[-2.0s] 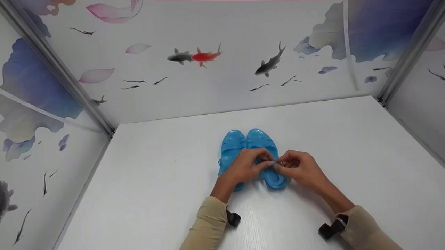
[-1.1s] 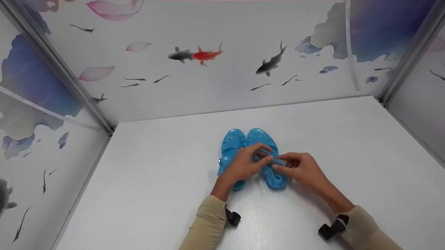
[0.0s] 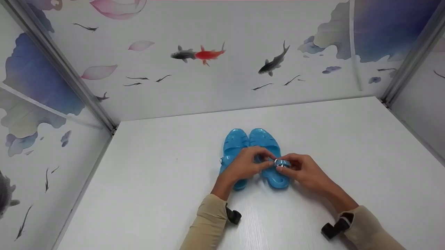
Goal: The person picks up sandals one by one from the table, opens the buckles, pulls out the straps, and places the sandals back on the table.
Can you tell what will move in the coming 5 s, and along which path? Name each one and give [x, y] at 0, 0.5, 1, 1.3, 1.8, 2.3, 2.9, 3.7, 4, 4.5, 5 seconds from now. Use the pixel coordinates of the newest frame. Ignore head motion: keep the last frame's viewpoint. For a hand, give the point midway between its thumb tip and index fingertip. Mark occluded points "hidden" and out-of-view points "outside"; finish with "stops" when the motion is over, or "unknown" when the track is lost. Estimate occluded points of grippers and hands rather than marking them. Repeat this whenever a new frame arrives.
blue jelly sandal with buckle: [268, 158] [269, 158] [270, 158] [269, 158] [269, 159] [269, 159] [269, 159] [271, 159] [270, 158] [274, 153] [274, 144]
left hand: [276, 162] [277, 159] [275, 158] [279, 161] [277, 162] [275, 161] [277, 158] [273, 146] [271, 156] [275, 152] [275, 144]
right hand: [279, 166] [279, 166] [279, 167] [279, 167] [280, 166] [280, 166] [279, 166] [280, 164] [280, 163] [283, 159] [283, 149]

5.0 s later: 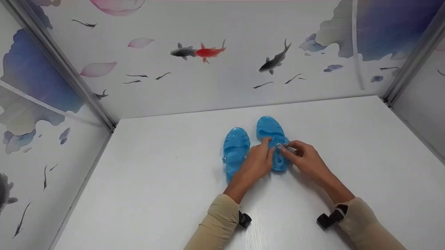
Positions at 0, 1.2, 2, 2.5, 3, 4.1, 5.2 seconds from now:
blue jelly sandal with buckle: [235, 156] [235, 156] [235, 159] [235, 159] [246, 178] stops
left hand: [276, 143] [234, 143] [231, 154] [235, 161] [243, 182] [246, 184] [245, 185]
right hand: [283, 148] [251, 155] [235, 156] [246, 154] [258, 171] [244, 179] [244, 188]

